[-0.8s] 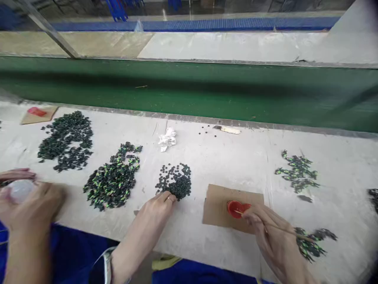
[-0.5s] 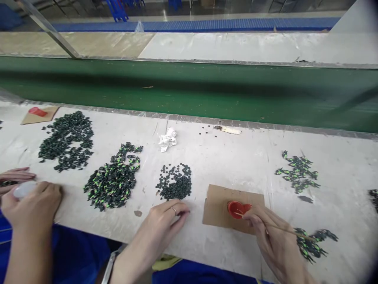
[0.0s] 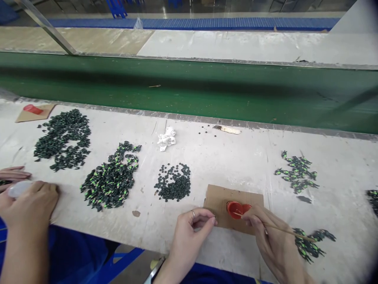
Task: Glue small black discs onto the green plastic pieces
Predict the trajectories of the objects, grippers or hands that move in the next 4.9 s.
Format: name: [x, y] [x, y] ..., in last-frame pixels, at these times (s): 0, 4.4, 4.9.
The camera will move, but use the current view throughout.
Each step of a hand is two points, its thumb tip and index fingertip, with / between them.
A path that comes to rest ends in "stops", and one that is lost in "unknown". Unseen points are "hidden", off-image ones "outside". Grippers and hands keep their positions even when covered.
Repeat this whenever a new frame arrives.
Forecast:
left hand: [214, 218]/[215, 221] [255, 268]/[260, 279] [237, 239]/[246, 239]

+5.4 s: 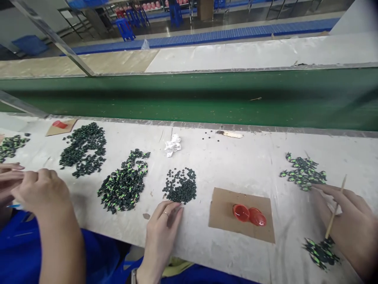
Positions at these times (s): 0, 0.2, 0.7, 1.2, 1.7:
thin wooden stick: [335, 208] [345, 216] [313, 212] [314, 242] [281, 231]
left hand: [179, 208]/[181, 206] [183, 206]/[184, 203] [182, 207]/[187, 207] [179, 203]/[186, 210] [202, 217]/[207, 223]
right hand: [319, 197]/[314, 188] [316, 200]/[315, 193] [300, 212]/[297, 211] [273, 221]/[260, 225] [254, 214]/[256, 229]

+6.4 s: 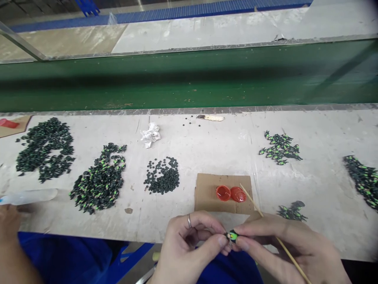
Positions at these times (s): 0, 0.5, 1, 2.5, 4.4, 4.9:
thin wooden stick: hidden hidden [337, 200] [270, 202] hidden hidden
left hand: [235, 235]/[225, 239] [189, 203]/[193, 202] [170, 192]/[174, 192] [195, 205]/[201, 209] [217, 224]/[215, 226] [209, 223]/[209, 227]

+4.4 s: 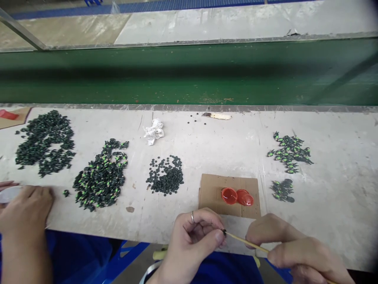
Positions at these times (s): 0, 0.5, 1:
small black disc: [224, 231] [217, 233] [214, 217]
left hand: [226, 232]/[223, 233] [218, 231]/[217, 234] [215, 216]/[214, 219]

